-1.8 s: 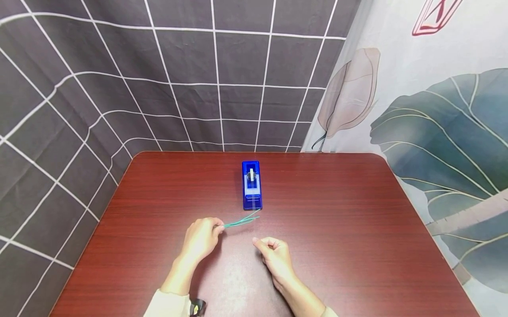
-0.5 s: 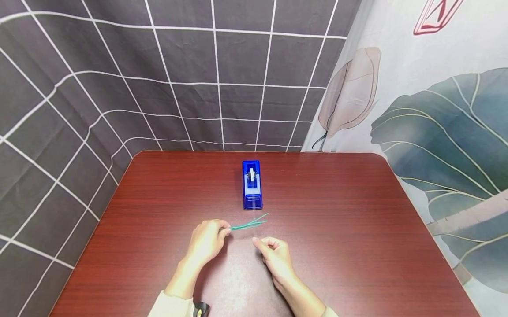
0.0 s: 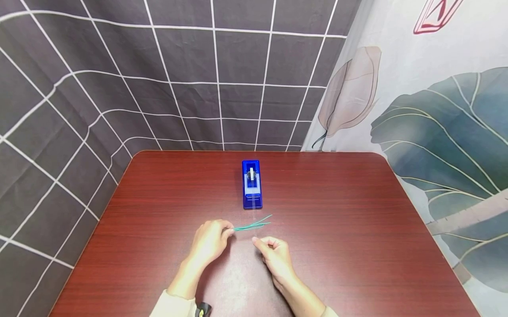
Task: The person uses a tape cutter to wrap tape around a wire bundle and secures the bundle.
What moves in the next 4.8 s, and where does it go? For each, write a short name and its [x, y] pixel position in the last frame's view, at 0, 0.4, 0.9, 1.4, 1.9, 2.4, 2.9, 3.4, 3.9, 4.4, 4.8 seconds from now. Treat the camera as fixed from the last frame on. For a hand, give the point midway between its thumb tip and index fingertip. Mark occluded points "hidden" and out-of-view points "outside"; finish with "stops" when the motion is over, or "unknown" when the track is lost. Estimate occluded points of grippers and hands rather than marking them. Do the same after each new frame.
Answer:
green wire bundle: [245, 228] [247, 230] [250, 231] [254, 232] [256, 233] [259, 233] stops
left hand: [235, 233] [237, 233] [240, 234] [244, 235] [246, 235] [248, 236] [250, 237] stops

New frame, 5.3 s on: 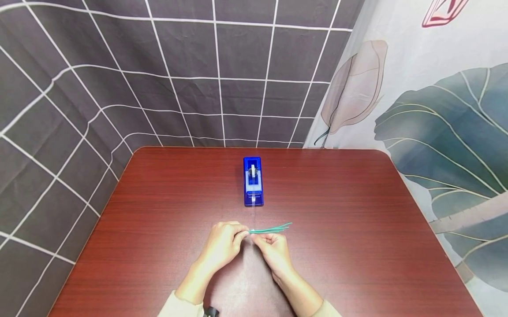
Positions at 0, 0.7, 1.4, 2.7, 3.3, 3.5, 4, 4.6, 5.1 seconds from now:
green wire bundle: [261, 232] [260, 232] [260, 231] [255, 230] [255, 223] [255, 222] [255, 219] stops
left hand: [250, 236] [251, 235] [249, 234] [252, 231] [252, 225] [253, 224] [252, 220] stops
right hand: [254, 241] [260, 243] [248, 249] [270, 234] [264, 225] [264, 224] stops

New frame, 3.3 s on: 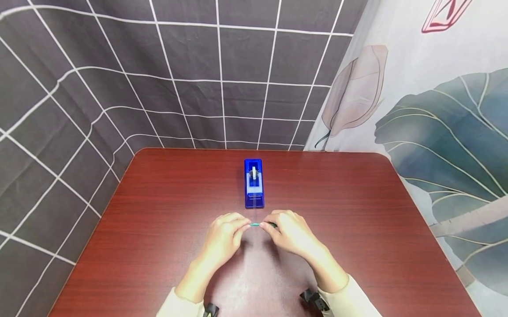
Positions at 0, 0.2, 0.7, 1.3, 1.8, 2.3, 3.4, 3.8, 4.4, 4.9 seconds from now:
left hand: [253, 227] [254, 226] [253, 222] stops

